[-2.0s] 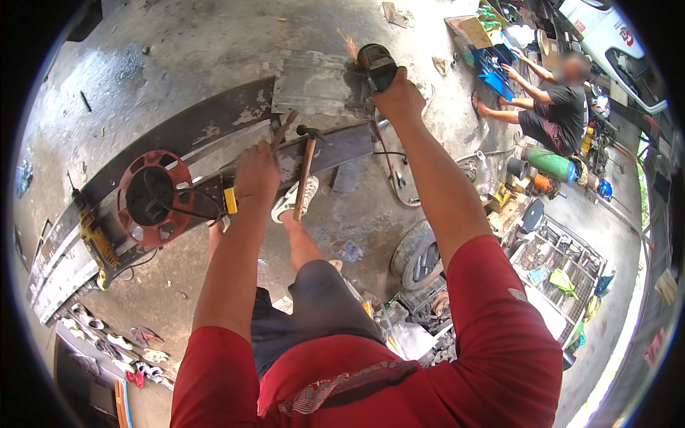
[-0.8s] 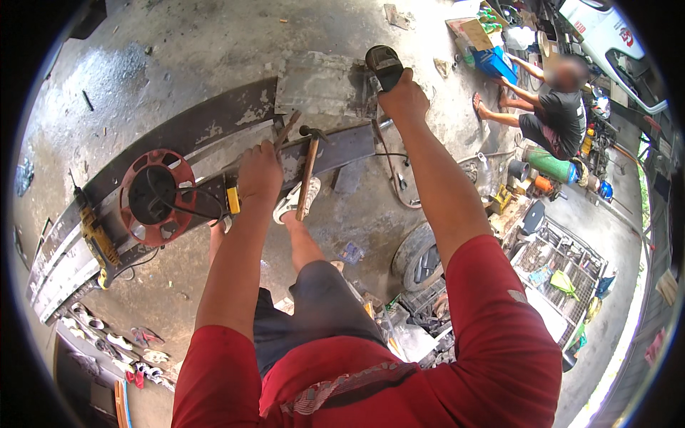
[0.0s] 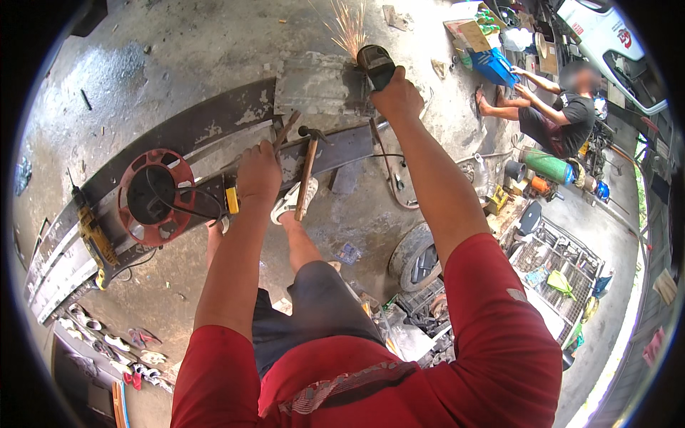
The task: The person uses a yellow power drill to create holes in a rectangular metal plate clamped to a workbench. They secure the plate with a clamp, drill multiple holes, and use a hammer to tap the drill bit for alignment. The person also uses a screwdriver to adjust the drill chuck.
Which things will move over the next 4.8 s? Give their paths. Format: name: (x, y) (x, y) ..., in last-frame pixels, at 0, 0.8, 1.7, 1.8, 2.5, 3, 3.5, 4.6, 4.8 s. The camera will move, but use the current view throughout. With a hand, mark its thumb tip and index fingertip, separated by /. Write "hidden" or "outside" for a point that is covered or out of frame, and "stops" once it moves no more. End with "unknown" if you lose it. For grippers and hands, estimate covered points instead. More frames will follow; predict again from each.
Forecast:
dark green angle grinder: (380, 73) (378, 71) (413, 93) (437, 132) (387, 263) (342, 280) (183, 321) (101, 242) (124, 232)
rusty metal pliers: (285, 131) (286, 131) (298, 144) (300, 146) (278, 152) stops
left hand: (276, 155)/(264, 152) (278, 156)/(267, 153) (280, 165)/(279, 157) (293, 163)/(293, 153) (373, 310)/(367, 257) (328, 326)/(309, 270) (231, 371)/(166, 303) (147, 309)/(126, 274) (118, 266)/(96, 244)
right hand: (377, 97)/(397, 78) (379, 93)/(397, 77) (401, 117)/(413, 105) (415, 140)/(420, 135) (391, 239)/(381, 240) (347, 241)/(337, 230) (167, 300)/(176, 251) (110, 275)/(125, 223) (130, 271)/(143, 232)

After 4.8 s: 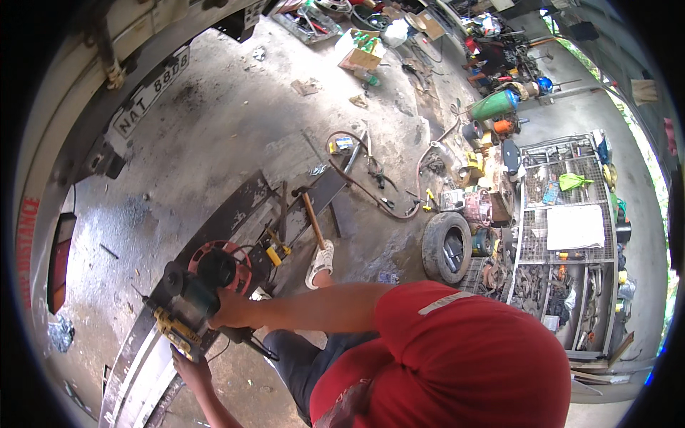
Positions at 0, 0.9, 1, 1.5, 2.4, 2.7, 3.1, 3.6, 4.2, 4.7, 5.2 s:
dark green angle grinder: (199, 299) (179, 318) (172, 319) (168, 311) (173, 320) stops
yellow power drill: (178, 334) (181, 386) (180, 406) (175, 427) (323, 234) (415, 200) (435, 211) (428, 203) (411, 195) (401, 178) (376, 159)
rectangular metal plate: (289, 158) (289, 158) (289, 158) (289, 158) (289, 158) (289, 158) (272, 161) (319, 154) (298, 161) stops
rusty metal pliers: (284, 209) (284, 209) (284, 209) (284, 209) (284, 209) (284, 209) (256, 206) (323, 200) (298, 202) (297, 200) (305, 202)
left hand: (196, 356)/(170, 344) (219, 405)/(209, 403) (225, 421)/(217, 418) outside (356, 298)/(333, 266) (296, 235)/(271, 219) (261, 220)/(250, 220) (329, 213)/(313, 205) (305, 214)/(290, 209) (306, 215)/(292, 212) (313, 220)/(301, 217)
right hand: (213, 327)/(212, 301) (200, 337)/(198, 317) (190, 339)/(188, 320) (187, 331)/(184, 310) (330, 299)/(320, 269) (423, 234)/(416, 228) (444, 238)/(436, 234) (436, 230)/(428, 226) (424, 223)/(418, 214) (418, 201)/(410, 197) (395, 173)/(385, 173)

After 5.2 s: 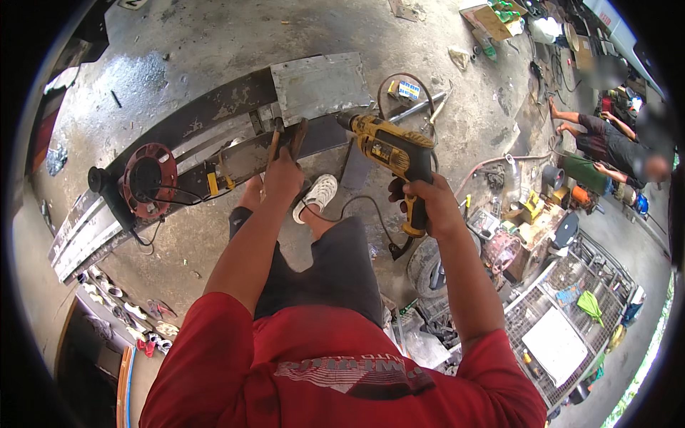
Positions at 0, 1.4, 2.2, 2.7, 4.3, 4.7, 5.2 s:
yellow power drill: (394, 150) (383, 143) (372, 136) (359, 136) (321, 117) (332, 110) (353, 123)
rectangular metal plate: (320, 87) (317, 90) (327, 90) (330, 88) (337, 82) stops
rusty metal pliers: (299, 139) (293, 148) (302, 148) (305, 148) (317, 142) stops
left hand: (295, 165)/(284, 154) (290, 174)/(282, 163) (298, 171)/(291, 163) (304, 171)/(296, 164) (309, 167)/(308, 161) stops
right hand: (408, 187)/(400, 174) (412, 180)/(402, 159) (407, 172)/(394, 150) (397, 173)/(386, 152) (355, 140)/(358, 118) (367, 137)/(369, 125) (393, 161)/(382, 141)

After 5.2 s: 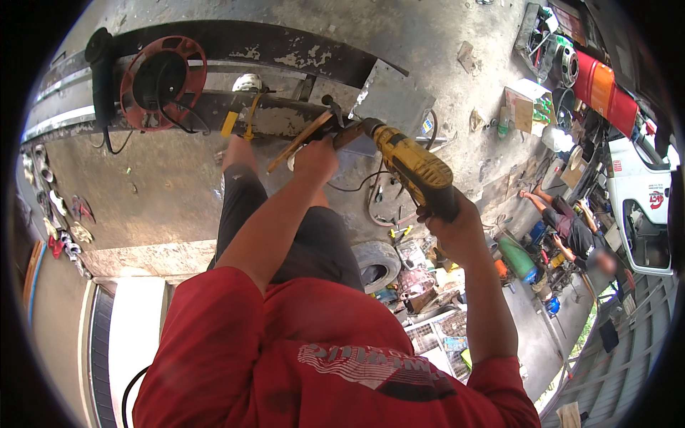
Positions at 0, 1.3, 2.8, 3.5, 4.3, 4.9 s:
yellow power drill: (415, 168) (435, 173) (450, 273) (473, 293) (465, 293) (493, 385)
rectangular metal plate: (394, 100) (395, 103) (399, 133) (363, 89) (307, 42) hidden
rusty metal pliers: (348, 135) (346, 135) (324, 171) (295, 130) (268, 101) hidden
left hand: (327, 154)/(325, 148) (324, 150)/(323, 144) (287, 196)/(286, 183) (273, 158)/(263, 147) (270, 142)/(254, 137) (547, 400)/(569, 347)
right hand: (430, 219)/(428, 196) (460, 223)/(461, 187) (472, 314)/(439, 275) (462, 345)/(473, 301) (449, 355)/(456, 306) (410, 380)/(469, 380)

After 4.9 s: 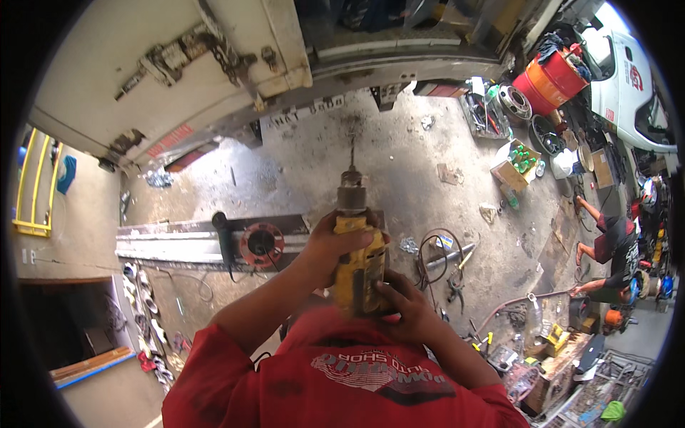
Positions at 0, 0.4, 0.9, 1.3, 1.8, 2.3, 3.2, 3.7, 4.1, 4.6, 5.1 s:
yellow power drill: (359, 257) (355, 300) (333, 326) (309, 329) (309, 323) (312, 317) (305, 312) (329, 308) (361, 347) (281, 368) (252, 385)
left hand: (367, 236)/(370, 220) (361, 321)/(378, 271) (342, 333)/(362, 275) (293, 281)/(344, 259) (260, 263)/(326, 239) (265, 265)/(326, 244) (298, 299)/(306, 272) (289, 254)/(298, 240) (298, 305)/(301, 297) (222, 362)/(231, 353) (209, 381)/(209, 377)
right hand: (376, 324)/(377, 282) (422, 207)/(390, 192) (322, 222)/(322, 212) (303, 268)/(304, 221) (278, 261)/(273, 241) (286, 255)/(274, 235) (292, 275)/(281, 241) outside outside (452, 353)/(451, 351) (440, 347)/(441, 338)

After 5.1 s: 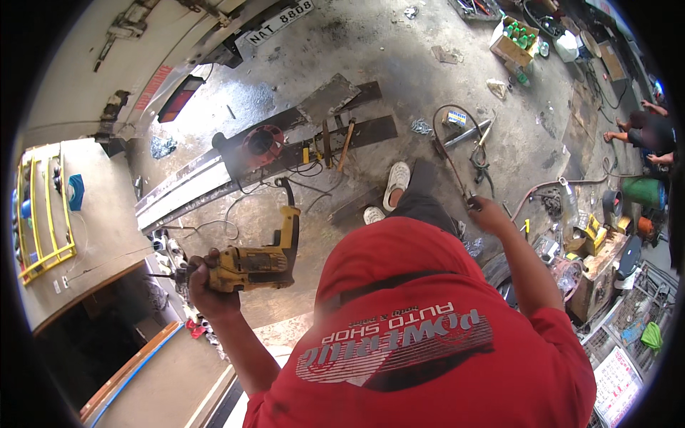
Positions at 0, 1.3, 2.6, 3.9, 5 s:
yellow power drill: (248, 267) (301, 187) (335, 123) (327, 59) (350, 65)
orange-handled screwdriver: hidden hidden hidden outside (222, 55)
left hand: (200, 269)/(200, 265) (283, 152)/(283, 156) (294, 132)/(295, 132) (269, 110)/(266, 120) (321, 156)/(303, 125)
right hand: (470, 213)/(470, 203) (509, 98)/(505, 89) outside outside (221, 40)/(206, 68)

